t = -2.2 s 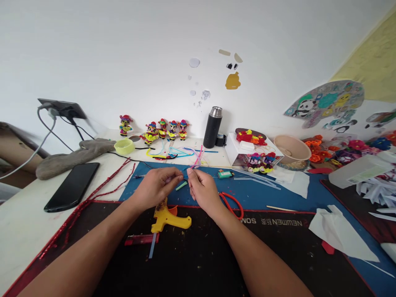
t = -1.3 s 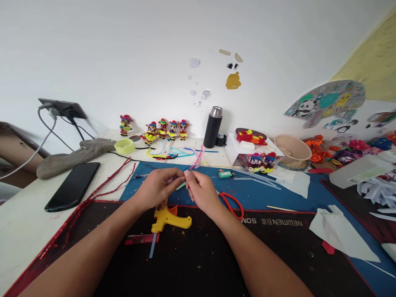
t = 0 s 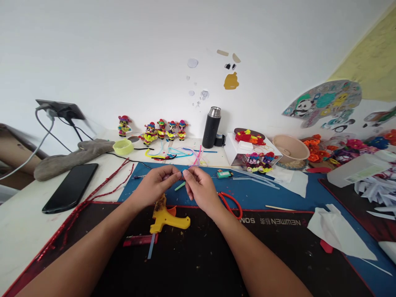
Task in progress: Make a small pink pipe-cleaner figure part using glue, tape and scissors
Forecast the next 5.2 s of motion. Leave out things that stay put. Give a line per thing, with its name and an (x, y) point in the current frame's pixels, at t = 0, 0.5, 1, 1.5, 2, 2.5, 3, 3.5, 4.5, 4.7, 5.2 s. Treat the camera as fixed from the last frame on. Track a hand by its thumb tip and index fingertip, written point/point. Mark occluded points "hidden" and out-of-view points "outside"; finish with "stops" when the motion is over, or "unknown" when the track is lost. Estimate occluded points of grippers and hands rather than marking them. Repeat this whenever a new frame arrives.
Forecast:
small pale pink pipe-cleaner piece: (182, 173) (183, 172) (171, 168) (169, 164) (179, 170) (183, 174) (182, 172) (183, 174) (182, 171) stops
left hand: (183, 173)/(178, 182) (183, 170)/(177, 180) (175, 171)/(177, 158) (177, 167)/(176, 155) (183, 176)/(178, 171) (186, 177)/(183, 172) (185, 175)/(180, 173) (185, 173)/(181, 174) (182, 174)/(179, 172) (185, 173)/(179, 170) (184, 171)/(179, 171)
right hand: (182, 170)/(185, 179) (185, 168)/(188, 175) (191, 164)/(194, 173) (182, 183)/(183, 188) (184, 170)/(185, 177) (185, 167)/(186, 174) (185, 167)/(184, 171) (183, 169)/(184, 173) (186, 167)/(186, 168) (186, 167)/(186, 169) (188, 165)/(186, 169)

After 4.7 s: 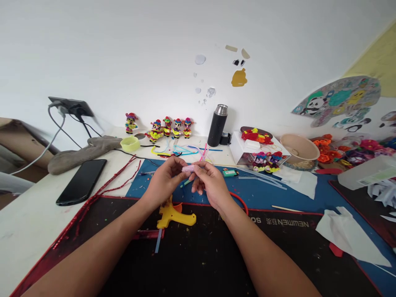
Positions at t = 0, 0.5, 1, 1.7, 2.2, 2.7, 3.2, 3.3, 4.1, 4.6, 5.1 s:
left hand: (191, 171)/(185, 168) (191, 169)/(185, 169) (192, 172)/(187, 171) (193, 169)/(187, 169) (186, 162)/(183, 163) (187, 163)/(184, 166) (195, 172)/(190, 170) (194, 170)/(189, 171) (185, 168)/(183, 171) (185, 171)/(181, 174) (179, 161)/(166, 173)

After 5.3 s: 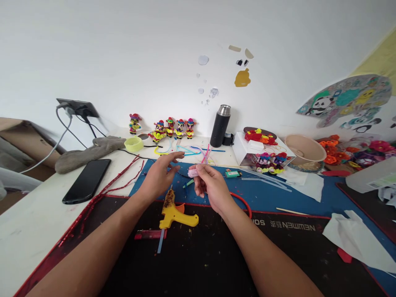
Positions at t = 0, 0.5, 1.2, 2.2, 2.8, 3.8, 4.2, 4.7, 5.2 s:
left hand: (183, 164)/(184, 161) (196, 174)/(191, 172) (196, 173)/(190, 172) (194, 167)/(189, 168) (196, 170)/(190, 171) (197, 171)/(190, 172) (195, 168)/(188, 172) (195, 170)/(187, 174) (195, 169)/(191, 170)
right hand: (196, 164)/(190, 170) (194, 165)/(192, 174) (195, 164)/(197, 178) (197, 163)/(195, 173) (193, 166)/(195, 176) (193, 165)/(197, 178) (190, 169)/(192, 176) (189, 169)/(193, 178) (191, 167)/(190, 173)

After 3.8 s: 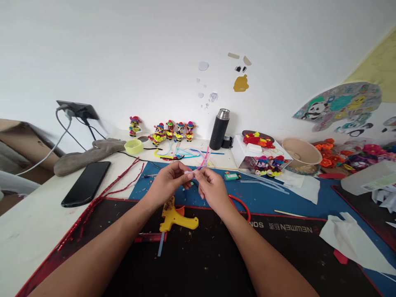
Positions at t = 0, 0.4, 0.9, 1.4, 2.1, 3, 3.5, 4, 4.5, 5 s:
right hand: (194, 168)/(197, 181) (191, 171)/(192, 179) (190, 171)/(194, 181) (191, 170)/(190, 176) (192, 169)/(191, 177) (194, 169)/(193, 176) (194, 168)/(192, 175) (195, 167)/(197, 179) (194, 168)/(193, 176) (193, 168)/(196, 181)

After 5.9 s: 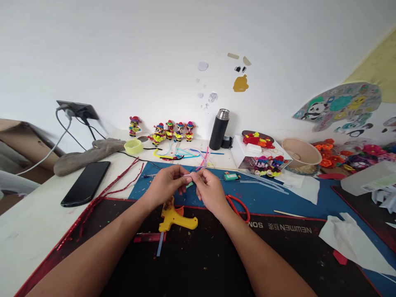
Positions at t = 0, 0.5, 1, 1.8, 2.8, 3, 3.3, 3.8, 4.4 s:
left hand: (198, 179)/(189, 179) (195, 177)/(188, 177) (196, 177)/(191, 174) (197, 177)/(188, 178) (198, 175)/(189, 179) (196, 173)/(187, 178) stops

